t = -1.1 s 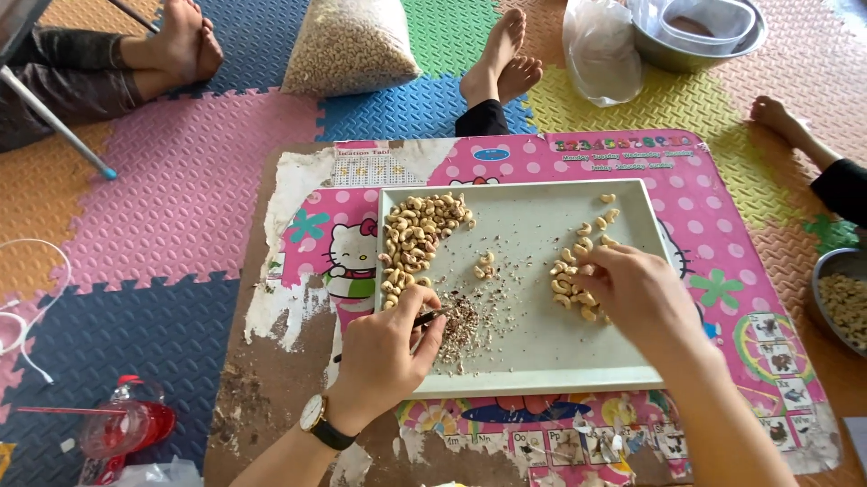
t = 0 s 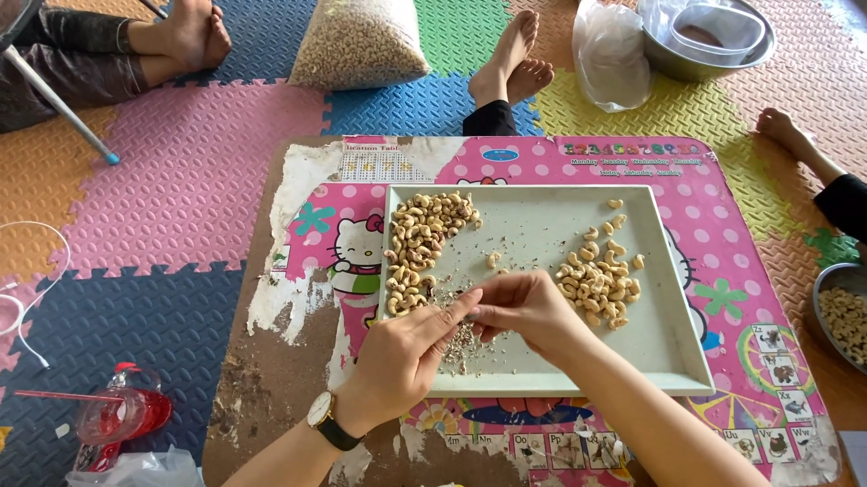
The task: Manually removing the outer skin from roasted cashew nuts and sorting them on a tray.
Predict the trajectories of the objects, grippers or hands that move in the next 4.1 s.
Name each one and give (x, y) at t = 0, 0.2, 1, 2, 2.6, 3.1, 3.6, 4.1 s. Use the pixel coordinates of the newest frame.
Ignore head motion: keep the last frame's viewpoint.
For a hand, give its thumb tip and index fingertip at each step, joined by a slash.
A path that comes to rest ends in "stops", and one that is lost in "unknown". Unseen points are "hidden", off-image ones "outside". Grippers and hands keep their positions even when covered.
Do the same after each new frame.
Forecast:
left hand: (453, 332)/(477, 290) (453, 332)/(477, 287) (436, 330)/(470, 286) (434, 330)/(473, 284) (443, 325)/(474, 285) (450, 325)/(478, 286) (437, 332)/(475, 283) (440, 332)/(477, 285)
right hand: (473, 315)/(466, 303) (483, 317)/(469, 300) (483, 314)/(471, 301) (485, 313)/(472, 300) (484, 314)/(473, 301) (483, 316)/(478, 299) (486, 314)/(483, 297) (492, 304)/(483, 291)

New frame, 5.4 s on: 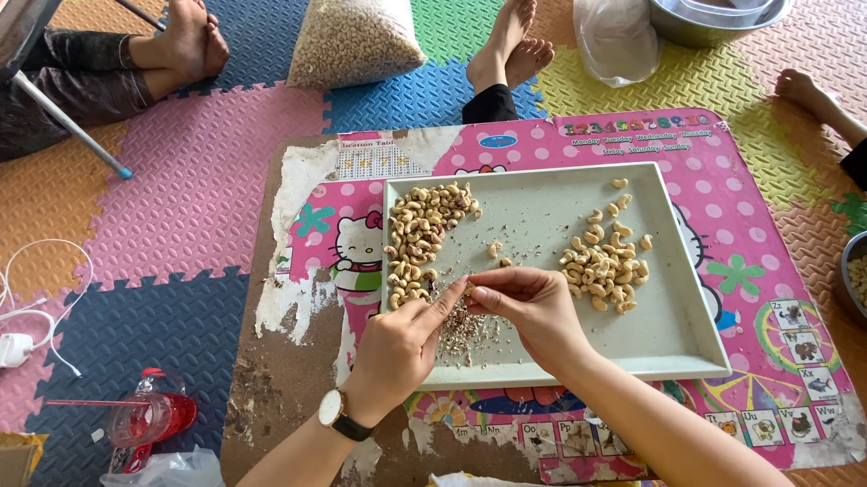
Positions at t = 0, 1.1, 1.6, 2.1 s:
small dark peeling knife: hidden (435, 311) (452, 304) hidden

